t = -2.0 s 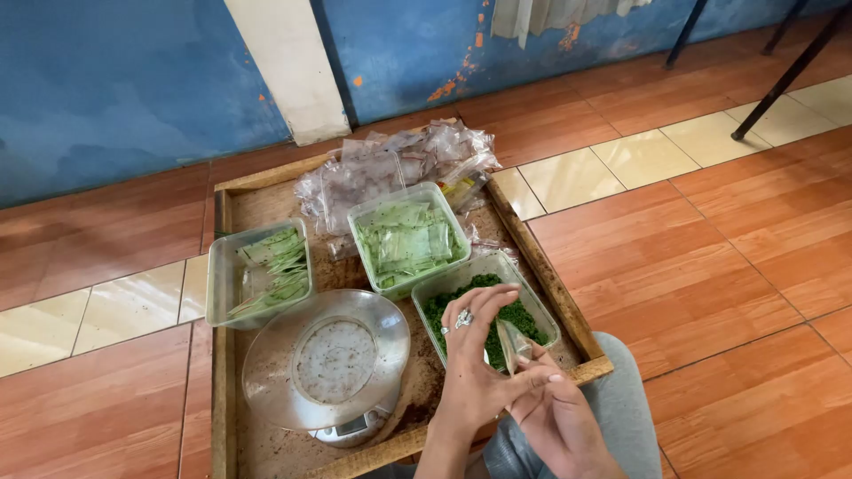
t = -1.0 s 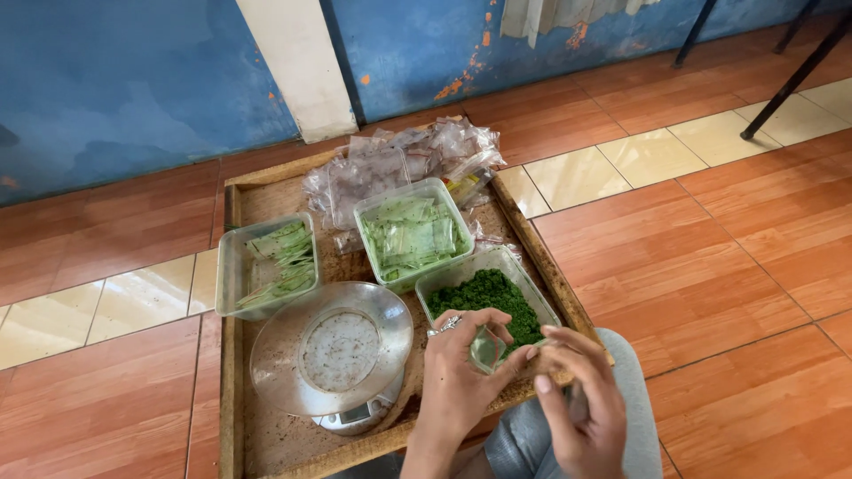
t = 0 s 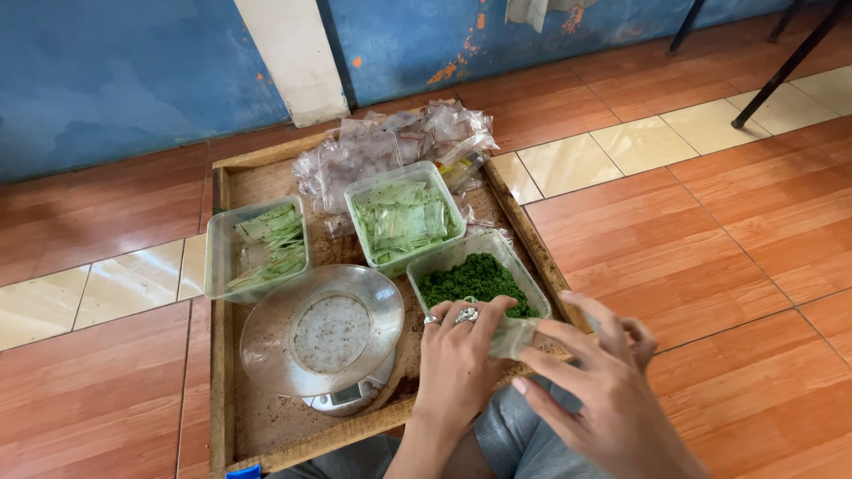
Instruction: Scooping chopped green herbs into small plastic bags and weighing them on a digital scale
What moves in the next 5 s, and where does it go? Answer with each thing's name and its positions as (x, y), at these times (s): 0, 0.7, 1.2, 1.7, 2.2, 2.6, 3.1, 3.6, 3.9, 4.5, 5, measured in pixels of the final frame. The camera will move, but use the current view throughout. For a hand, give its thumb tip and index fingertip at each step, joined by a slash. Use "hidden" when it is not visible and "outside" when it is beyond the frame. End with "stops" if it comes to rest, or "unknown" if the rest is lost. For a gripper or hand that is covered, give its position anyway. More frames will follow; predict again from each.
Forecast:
small clear plastic zip bag: (513, 338) (515, 347) (456, 316) (459, 288) stops
white plastic spoon: hidden hidden hidden (475, 342) (515, 303) (527, 280) (516, 290) (529, 284) (524, 283) (540, 285) (526, 291)
left hand: (506, 341)/(508, 302) (542, 345)/(534, 324) (493, 301)/(487, 304) (490, 277)/(486, 279) (485, 278)/(478, 279) (482, 279)/(479, 284) (483, 283)/(479, 284) stops
right hand: (517, 382)/(517, 356) (508, 400)/(522, 378) (534, 335)/(537, 335) (476, 359)/(473, 350) (530, 295)/(531, 287) (547, 270)/(546, 271) (523, 280)/(528, 281) (550, 272)/(553, 275) (545, 280)/(537, 281) (550, 281)/(551, 284) (542, 280)/(545, 282)

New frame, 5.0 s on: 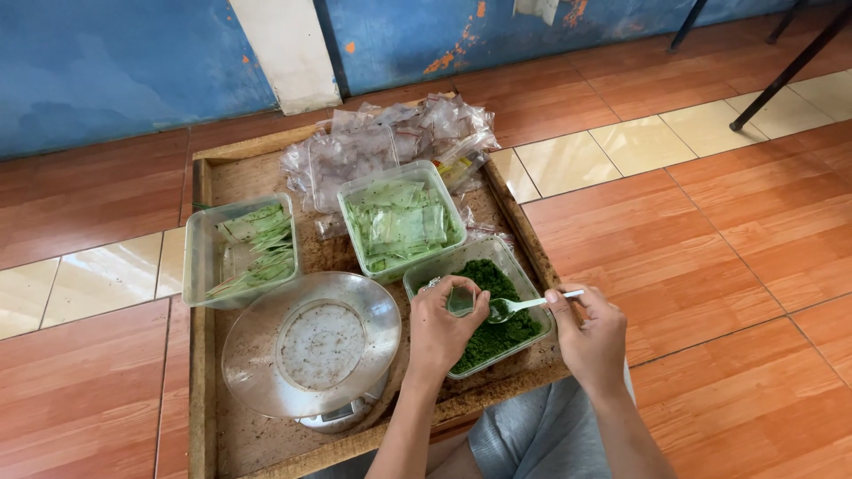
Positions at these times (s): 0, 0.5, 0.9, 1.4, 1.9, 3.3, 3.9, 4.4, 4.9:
white plastic spoon: (531, 303) (541, 301) (552, 282) (504, 310) (564, 282) (550, 278) (523, 299) (495, 312) (508, 304)
left hand: (488, 296)/(482, 296) (488, 294)/(480, 296) (491, 297)/(480, 300) (492, 313)/(482, 296) (492, 299)/(482, 302) (492, 298)/(482, 300) (493, 303)/(479, 293) (494, 311)/(482, 299) (488, 305)/(482, 299)
right hand: (548, 292)/(551, 295) (567, 292)/(565, 294) (596, 279)/(591, 278) (534, 321)/(521, 325) (603, 285)/(597, 282) (593, 275)/(587, 270) (553, 300)/(545, 300) (516, 317)/(502, 318) (521, 310)/(515, 303)

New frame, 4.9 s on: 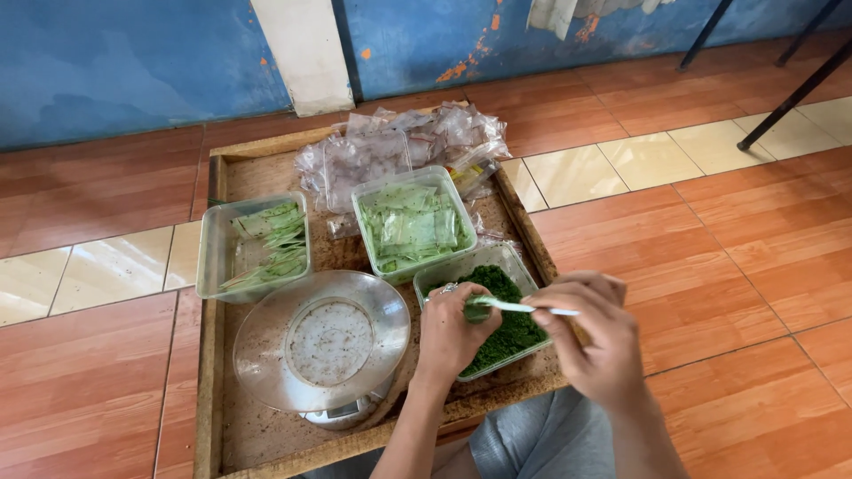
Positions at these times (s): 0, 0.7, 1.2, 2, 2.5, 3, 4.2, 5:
small clear plastic zip bag: (477, 310) (463, 298) (463, 298) (475, 303) (473, 307) (469, 307) (482, 305) (465, 288)
white plastic spoon: (520, 307) (528, 307) (523, 311) (539, 286) (491, 317) (492, 315) (550, 320) (530, 321)
left hand: (497, 309)/(490, 303) (486, 289)/(483, 296) (486, 287)/(483, 293) (491, 303)/(484, 295) (492, 312)/(488, 304) (484, 312)/(487, 300) (489, 267)/(488, 250) (501, 292)/(477, 264)
right hand: (533, 313)/(527, 306) (550, 299)/(547, 302) (544, 300)/(540, 301) (570, 280)/(563, 279) (488, 323)/(491, 317) (480, 317)/(487, 319) (560, 315)/(559, 319) (547, 308)/(545, 312)

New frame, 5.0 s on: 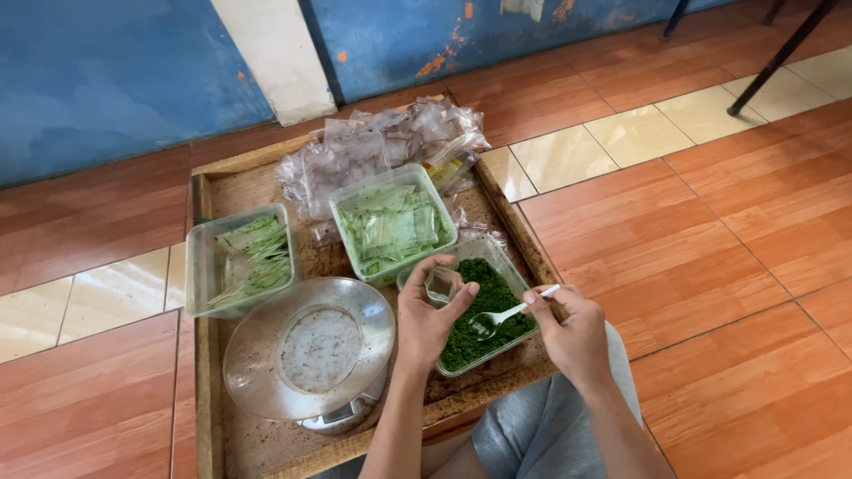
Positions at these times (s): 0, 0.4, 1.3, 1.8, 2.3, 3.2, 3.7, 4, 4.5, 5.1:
small clear plastic zip bag: (442, 285) (443, 285) (442, 286) (443, 288) (466, 296) (461, 301) (459, 296) (456, 297) (470, 325) (502, 320)
white plastic spoon: (513, 311) (507, 313) (509, 308) (538, 291) (516, 270) (468, 300) (535, 272) (517, 303) (497, 316) (468, 335)
left hand: (477, 285)/(453, 259) (478, 284)/(450, 255) (472, 285)/(447, 258) (475, 288)/(449, 259) (488, 300)/(473, 272) (488, 301)/(471, 267) (489, 293)/(467, 265) (464, 273)/(440, 240) (447, 278)/(480, 231) (474, 357)/(464, 331)
right hand: (527, 297)/(527, 300) (521, 297)/(520, 303) (529, 292)/(525, 293) (570, 276)/(571, 275) (542, 252)/(540, 252) (462, 304)/(464, 304) (565, 262)/(557, 267) (525, 315)/(524, 304) (485, 355)/(487, 328) (506, 342)/(512, 333)

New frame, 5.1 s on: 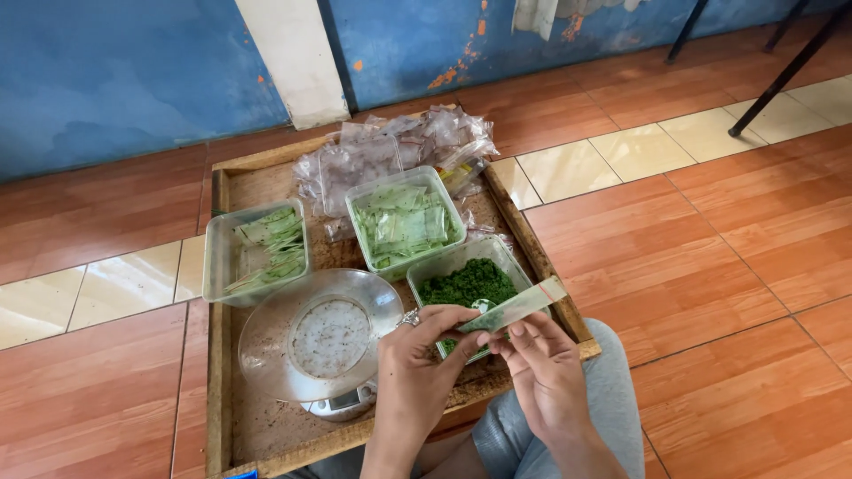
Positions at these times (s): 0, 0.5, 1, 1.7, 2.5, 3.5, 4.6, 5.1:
small clear plastic zip bag: (513, 307) (505, 313) (482, 319) (460, 317) (354, 320) (345, 364) (243, 271) hidden
left hand: (487, 338)/(478, 313) (478, 339)/(471, 323) (471, 351)/(459, 324) (467, 369)/(447, 319) (347, 326)/(332, 293) (350, 408)/(336, 378) (230, 279)/(234, 266) (389, 364)/(399, 362)
right hand: (515, 331)/(521, 323) (513, 330)/(509, 334) (489, 338)/(475, 311) (475, 347)/(474, 351) (482, 370)/(473, 331) (561, 339)/(560, 319) (603, 327)/(601, 312) (438, 273)/(440, 252)

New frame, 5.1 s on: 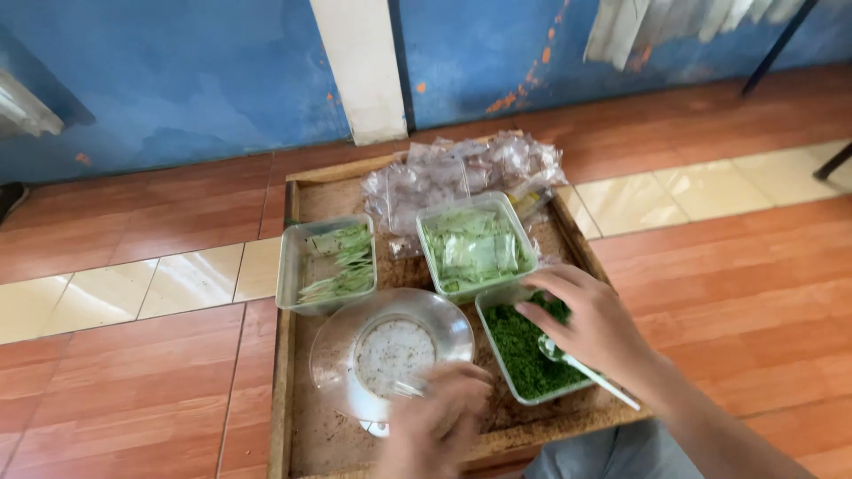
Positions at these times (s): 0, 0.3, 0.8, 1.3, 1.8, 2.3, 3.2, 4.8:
small clear plastic zip bag: (479, 255) (479, 255) (473, 255) (471, 253) (496, 257) (552, 404) (560, 427) (506, 465)
left hand: (477, 401)/(488, 401) (573, 378)/(580, 359) (551, 357)/(556, 344) (550, 351)/(551, 341) (552, 348)/(552, 337) (594, 402)/(560, 366) (555, 435)/(559, 386) (480, 466)/(446, 393)
right hand: (520, 308)/(522, 287) (523, 258)/(498, 239) (509, 261)/(503, 260) (512, 259)/(503, 264) (528, 266)/(522, 265) (590, 434)/(585, 424) outside/(544, 460) unknown

